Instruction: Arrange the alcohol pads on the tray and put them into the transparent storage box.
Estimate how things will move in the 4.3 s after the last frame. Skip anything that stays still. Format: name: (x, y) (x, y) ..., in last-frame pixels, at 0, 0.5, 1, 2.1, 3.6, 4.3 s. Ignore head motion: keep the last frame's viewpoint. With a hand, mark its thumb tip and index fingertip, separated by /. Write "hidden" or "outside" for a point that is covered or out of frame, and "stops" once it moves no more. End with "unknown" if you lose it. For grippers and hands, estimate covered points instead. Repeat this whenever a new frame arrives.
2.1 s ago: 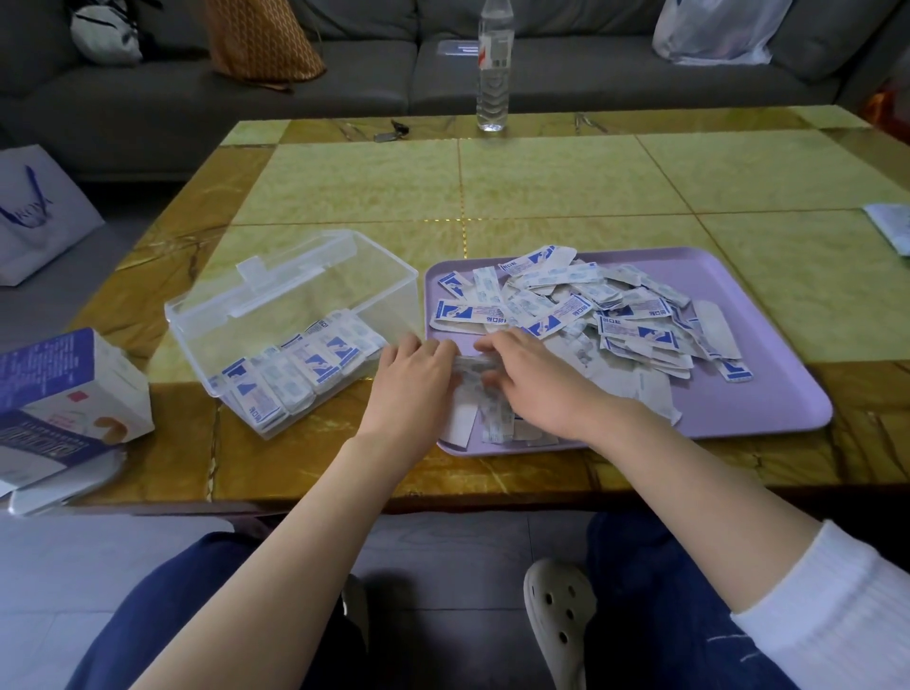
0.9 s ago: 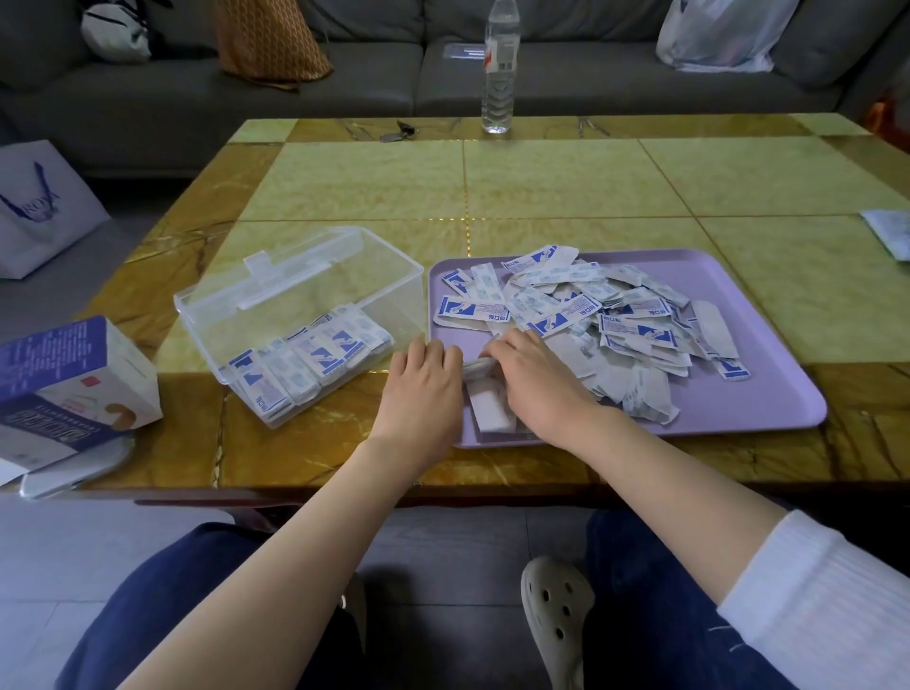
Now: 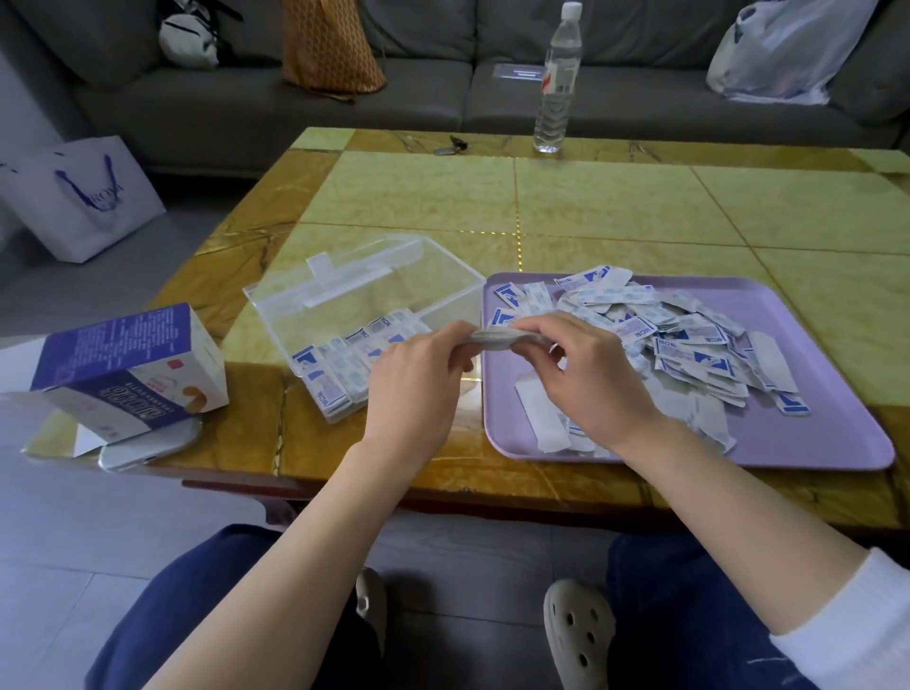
stack of blue-and-white pad packets: (496, 337) (490, 353) (448, 333) (433, 270) (416, 316) (426, 326)
left hand: (467, 335)/(477, 339) (473, 352)/(473, 347) (427, 339)/(431, 363) (378, 327)/(390, 299) (360, 329)/(384, 318) (361, 329)/(386, 319)
right hand: (512, 344)/(507, 330) (514, 353)/(501, 347) (488, 342)/(462, 322) (438, 250)/(448, 252) (425, 342)/(428, 324) (435, 300)/(420, 326)

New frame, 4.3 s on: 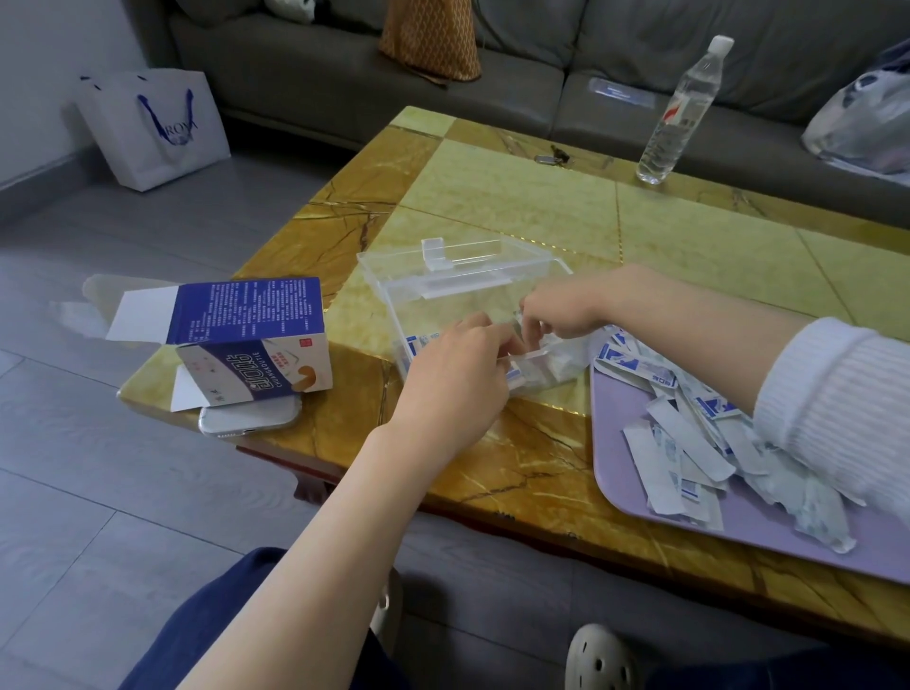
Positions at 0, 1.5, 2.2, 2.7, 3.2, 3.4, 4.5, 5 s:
stack of blue-and-white pad packets: hidden hidden (731, 398) (726, 388) (688, 400) (690, 418) (674, 427) (666, 419)
left hand: (501, 345)/(523, 339) (633, 401)/(636, 385) (690, 473)/(664, 400) (673, 323)/(671, 349) (638, 375)/(660, 375) (652, 394)/(677, 392) (631, 431)/(641, 409) (598, 424)/(623, 397)
right hand: (552, 322)/(525, 344) (689, 361)/(708, 349) (747, 400)/(741, 422) (698, 401)/(694, 385) (678, 405)/(660, 399) (663, 414)/(668, 411) (669, 437)/(650, 410) (660, 441)/(634, 389)

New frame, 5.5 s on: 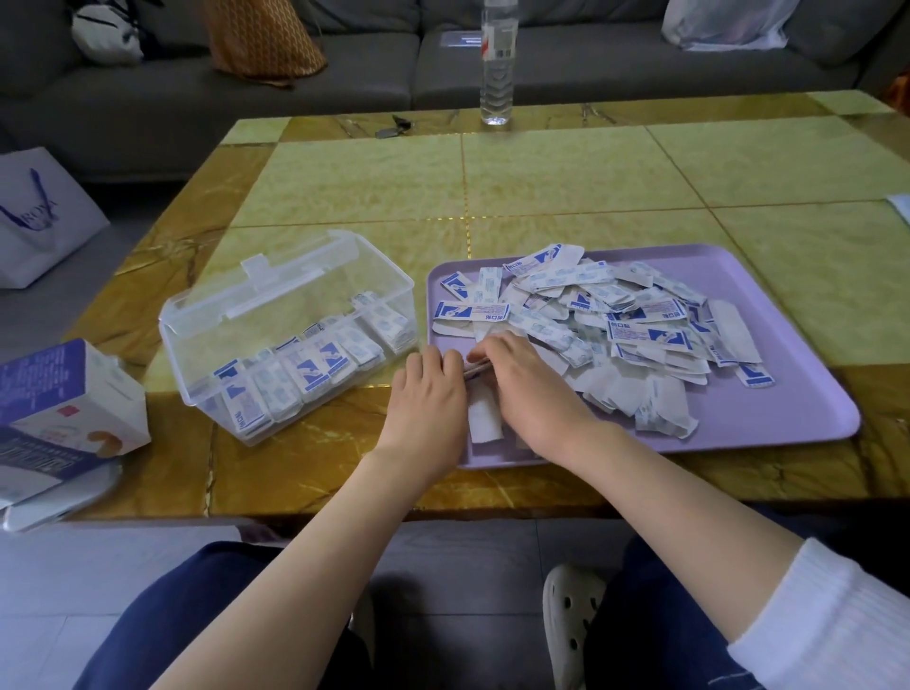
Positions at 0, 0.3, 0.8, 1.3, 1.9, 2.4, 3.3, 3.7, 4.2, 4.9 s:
stack of blue-and-white pad packets: (476, 368) (469, 347) (434, 362) (313, 347) (239, 346) (259, 370) (275, 385) stops
left hand: (453, 384)/(455, 360) (452, 358)/(457, 337) (407, 366)/(423, 356) (306, 342)/(303, 345) (178, 382)/(157, 330) (181, 378)/(153, 320) (385, 372)/(398, 350) (480, 402)/(477, 364) (505, 393)/(503, 358) (508, 397)/(485, 365)
right hand: (499, 373)/(469, 350) (497, 363)/(470, 349) (466, 372)/(442, 363) (334, 346)/(323, 333) (258, 350)/(275, 355) (247, 373)/(263, 375) (473, 297)/(483, 287) (497, 364)/(525, 304) (485, 350)/(523, 291) (516, 327)/(525, 320)

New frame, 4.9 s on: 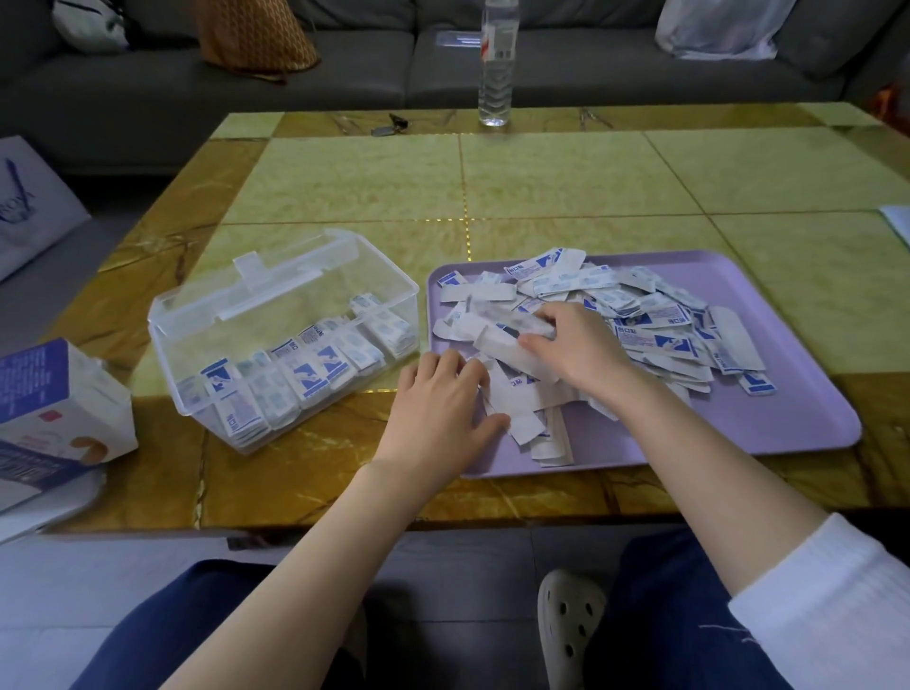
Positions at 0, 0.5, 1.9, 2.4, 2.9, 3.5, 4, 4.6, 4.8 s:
stack of blue-and-white pad packets: (515, 354) (507, 361) (472, 375) (482, 387) (482, 386) (441, 380) (316, 381) (230, 295) (259, 331)
left hand: (513, 404)/(489, 371) (505, 395)/(486, 337) (436, 376)/(435, 366) (472, 403)/(468, 370) (472, 391)/(461, 374) (410, 387)/(421, 377) (294, 386)/(296, 380) (174, 380)/(167, 341) (185, 382)/(169, 340)
right hand: (519, 332)/(528, 324) (507, 340)/(513, 339) (510, 372)/(485, 346) (504, 391)/(467, 352) (508, 393)/(474, 340) (458, 382)/(445, 366) (349, 392)/(346, 387) (253, 297)/(281, 320) (291, 330)/(292, 345)

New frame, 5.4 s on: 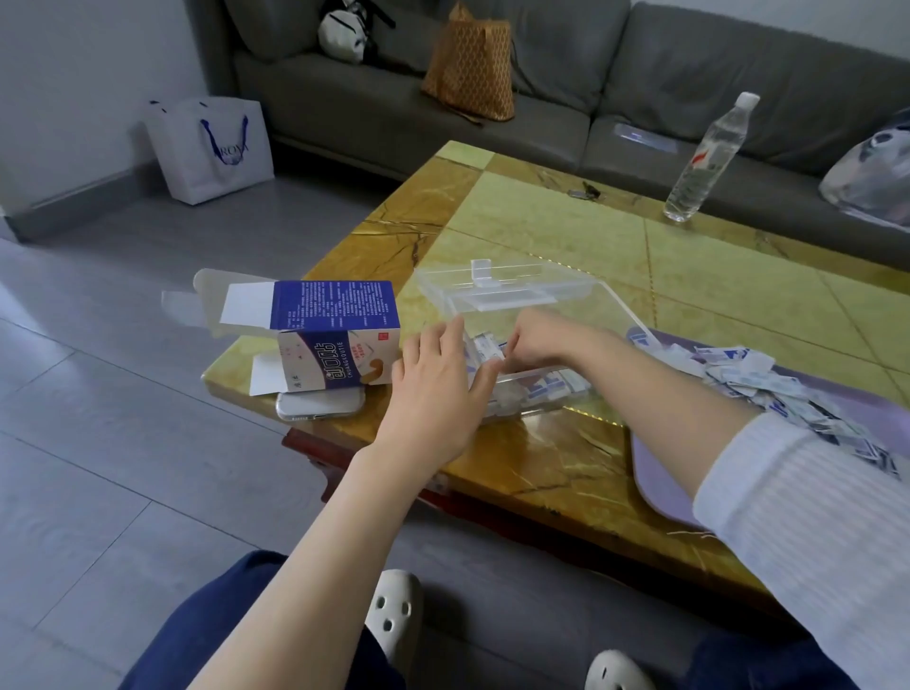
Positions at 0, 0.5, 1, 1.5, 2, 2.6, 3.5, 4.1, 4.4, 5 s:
stack of blue-and-white pad packets: (489, 353) (499, 375) stops
stack of blue-and-white pad packets: hidden hidden hidden (740, 473) (729, 443) (724, 408) (706, 411) (713, 408) (691, 445) (701, 445)
left hand: (492, 352)/(460, 303) (494, 350)/(457, 288) (670, 426)/(676, 401) (725, 499)/(730, 434) (711, 421)/(700, 415) (707, 415)/(686, 412) (717, 445)/(719, 430) (730, 420)/(728, 397) (685, 428)/(676, 426) (704, 428)/(698, 394)
right hand: (495, 367)/(519, 370) (533, 302)/(522, 314) (739, 384)/(729, 397) (749, 484)/(741, 439) (783, 451)/(756, 421) (702, 487)/(728, 447) (715, 438)/(727, 415) (716, 425)/(714, 416) (720, 449)/(701, 422) (722, 455)/(703, 420)

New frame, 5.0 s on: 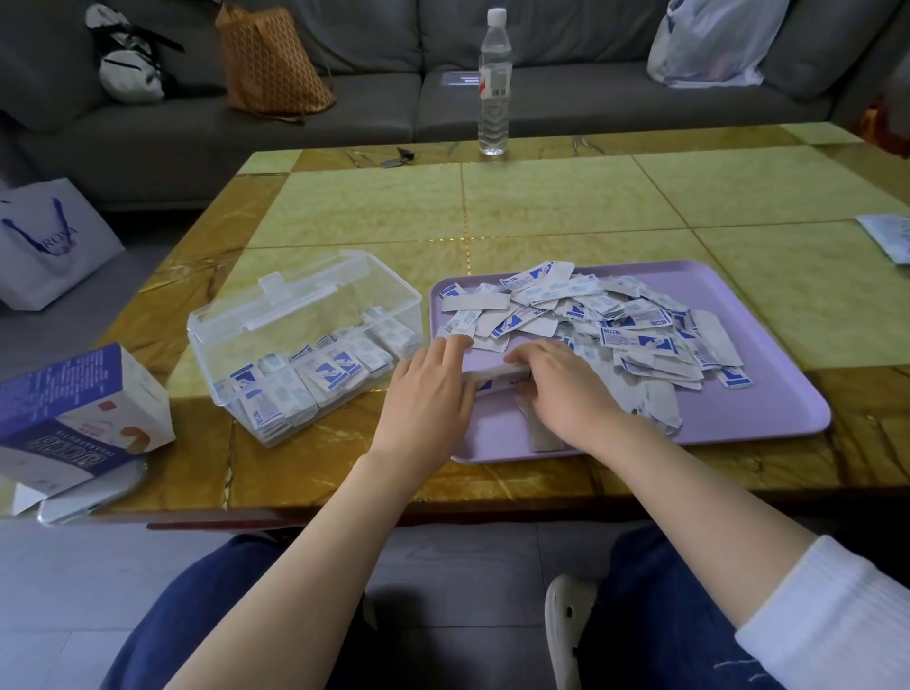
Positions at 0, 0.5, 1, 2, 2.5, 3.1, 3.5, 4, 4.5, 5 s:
stack of blue-and-white pad packets: (496, 378) (501, 378) (492, 381) (455, 349) (296, 328) (284, 347) (296, 359) (282, 362) (294, 372) (294, 372)
left hand: (479, 364)/(471, 333) (459, 393)/(472, 373) (475, 387)/(471, 376) (431, 343)/(435, 347) (293, 328)/(286, 307) (219, 362)/(193, 324) (221, 366)/(216, 331) (221, 363)/(216, 329) (244, 343)/(259, 310) (487, 395)/(496, 359)
right hand: (524, 378)/(504, 352) (517, 377)/(514, 336) (507, 384)/(486, 358) (468, 357)/(463, 348) (328, 331)/(339, 331) (319, 350)/(324, 347) (316, 371)/(333, 357) (316, 367)/(319, 354) (322, 275)/(308, 269) (565, 375)/(625, 301)

